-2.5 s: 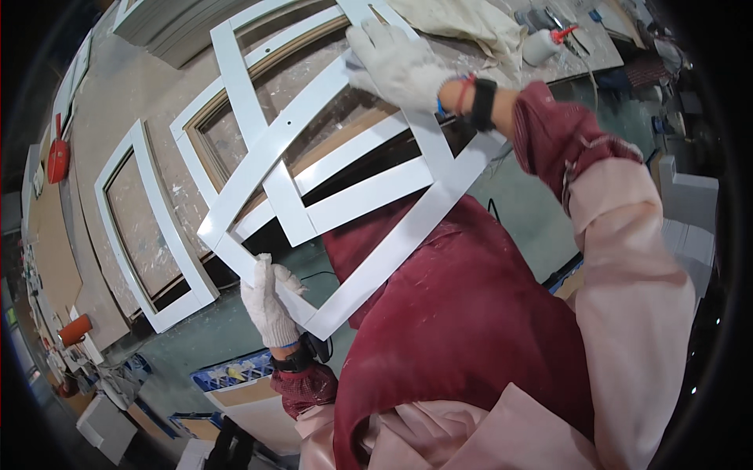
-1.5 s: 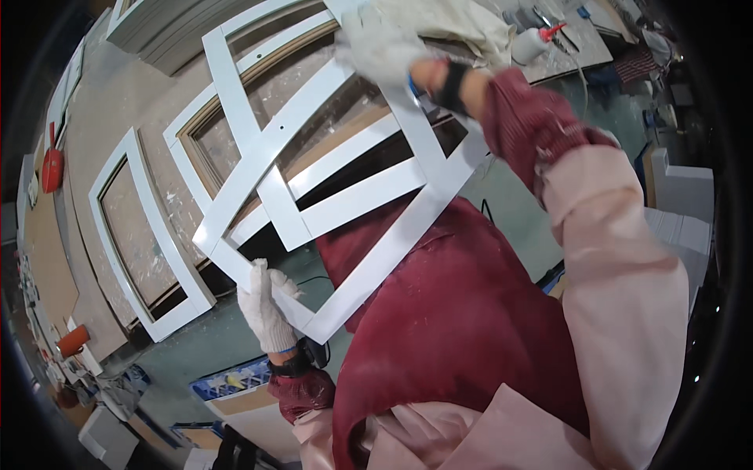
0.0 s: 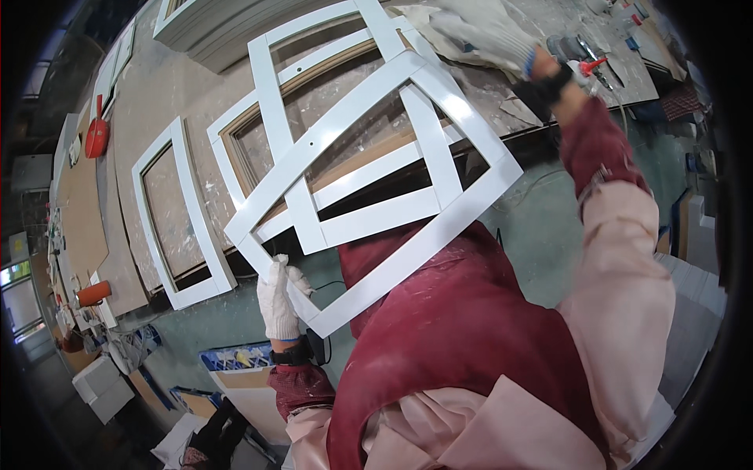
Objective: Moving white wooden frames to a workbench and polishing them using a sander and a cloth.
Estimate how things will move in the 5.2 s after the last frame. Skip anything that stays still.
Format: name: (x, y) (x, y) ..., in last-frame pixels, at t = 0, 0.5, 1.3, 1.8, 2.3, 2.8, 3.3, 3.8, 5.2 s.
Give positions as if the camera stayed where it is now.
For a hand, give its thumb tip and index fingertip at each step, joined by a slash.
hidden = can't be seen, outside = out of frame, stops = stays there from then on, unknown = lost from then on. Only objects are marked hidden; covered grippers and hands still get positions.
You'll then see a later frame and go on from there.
white wooden frame: (371, 188) (377, 175) (382, 160) (362, 203) (311, 244) (178, 244) (178, 226) (182, 217) (177, 227)
white wooden frame: (351, 117) (351, 117) (351, 117) (351, 117) (351, 117) (351, 117) (351, 117) (351, 117) (356, 137)
left hand: (277, 262)/(283, 263) (278, 271)/(280, 271) (281, 267)/(285, 265) (293, 294)/(296, 279) (270, 367)/(285, 349) (188, 319)/(195, 303) (182, 293)/(189, 285) (184, 288)/(194, 282) (317, 254)/(309, 244)
right hand: (453, 34)/(433, 23) (425, 63)/(415, 55) (436, 55)/(411, 38) (417, 38)/(413, 38) (307, 42)/(308, 52) (385, 96)/(373, 105) (434, 96)/(424, 110) (430, 107)/(424, 119) (458, 217)/(459, 213)

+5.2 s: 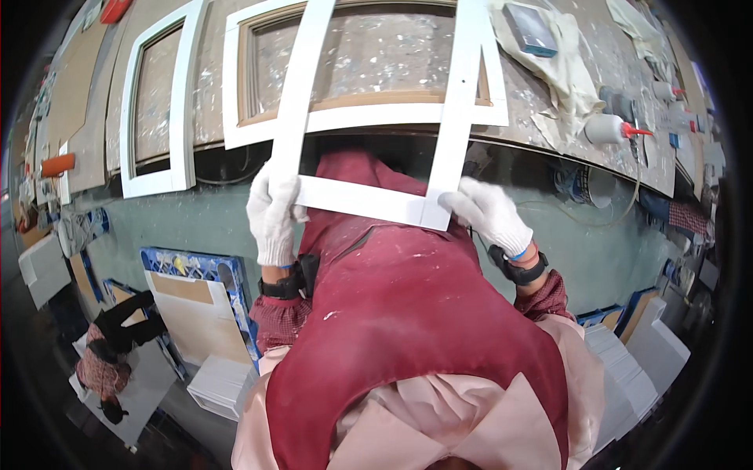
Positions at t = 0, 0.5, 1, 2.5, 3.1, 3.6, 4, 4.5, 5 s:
white wooden frame: (382, 76) (385, 80) (386, 75) (379, 87) (371, 100) (174, 123) (148, 115) (156, 111) (156, 105)
left hand: (291, 176)/(287, 163) (263, 176)/(273, 168) (289, 181)/(289, 167) (272, 190)/(291, 172) (345, 193)/(361, 175) (172, 218)/(188, 185) (144, 187)/(146, 169) (143, 185)/(148, 171) (139, 181)/(145, 175)
right hand: (450, 199)/(451, 195) (495, 66)/(513, 34) (445, 181)/(446, 174) (448, 177)/(443, 182) (474, 104)/(478, 70) (480, 143)/(477, 112) (463, 154)/(459, 127) (438, 154)/(434, 129) (428, 152)/(423, 130)

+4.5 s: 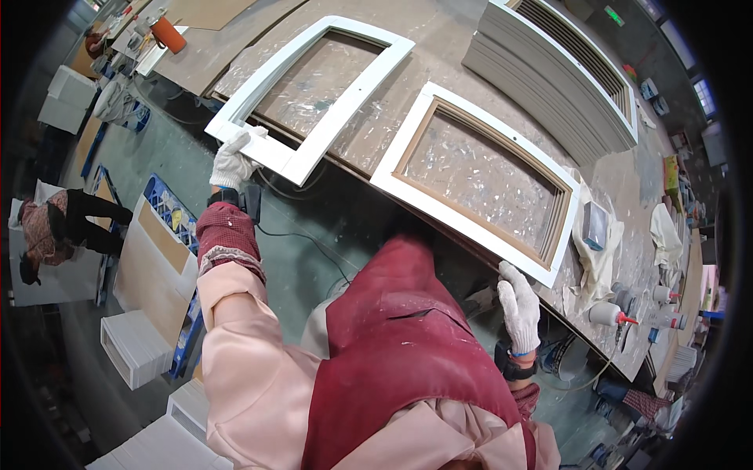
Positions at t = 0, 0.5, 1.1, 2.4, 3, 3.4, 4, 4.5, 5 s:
white wooden frame: (482, 176) (482, 176) (482, 176) (482, 176) (482, 176) (474, 186) (469, 204) stops
left hand: (244, 133)/(255, 126) (245, 127)/(251, 127) (288, 130)/(235, 141) (281, 132)/(241, 139) (315, 132)/(287, 115) (362, 171)/(362, 155) (353, 190)/(354, 183) (335, 194)/(340, 188) (337, 194)/(345, 194)
right hand: (505, 286)/(507, 267) (498, 281)/(498, 263) (489, 283)/(489, 268) (518, 290)/(517, 273) (541, 289)/(561, 278) (531, 300)/(549, 285) (540, 297)/(541, 288) (540, 305)/(536, 296) (470, 282)/(482, 257)

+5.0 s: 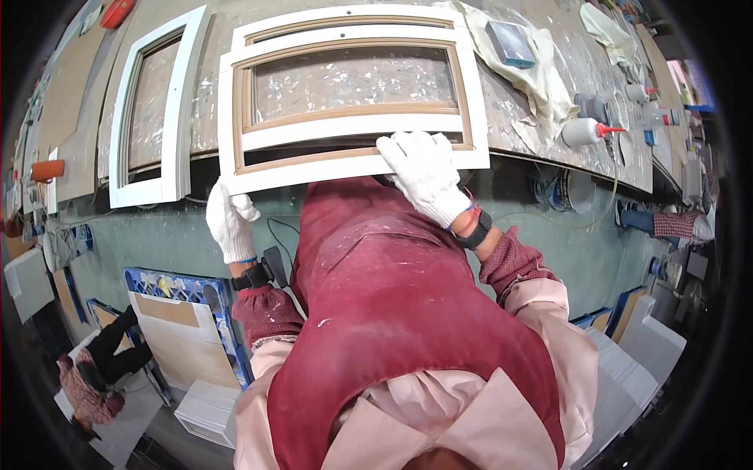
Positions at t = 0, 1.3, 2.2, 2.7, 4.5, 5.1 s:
white wooden frame: (351, 103) (349, 96) (338, 104) (289, 110) (153, 109) (152, 109)
left hand: (219, 185)/(230, 177) (301, 205)/(307, 186) (317, 206)/(329, 195) (269, 216)/(283, 195) (192, 138)/(169, 141) (190, 139)/(167, 144)
right hand: (395, 177)/(386, 145) (395, 142)/(379, 137) (397, 167)/(381, 165) (403, 170)/(386, 166) (398, 172)/(389, 168) (394, 120)/(394, 89)

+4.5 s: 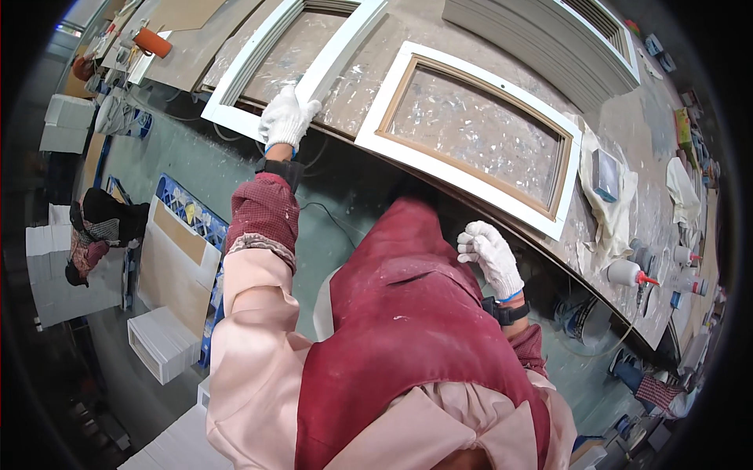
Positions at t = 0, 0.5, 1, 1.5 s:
white wooden frame: (473, 134) (473, 134) (470, 153) (469, 172)
left hand: (317, 106)/(293, 95) (316, 106)/(291, 97) (341, 130)/(334, 120) (369, 158)/(353, 161)
right hand: (476, 238)/(468, 230) (496, 195)/(509, 171) (479, 234)/(495, 199) (469, 255)/(484, 223)

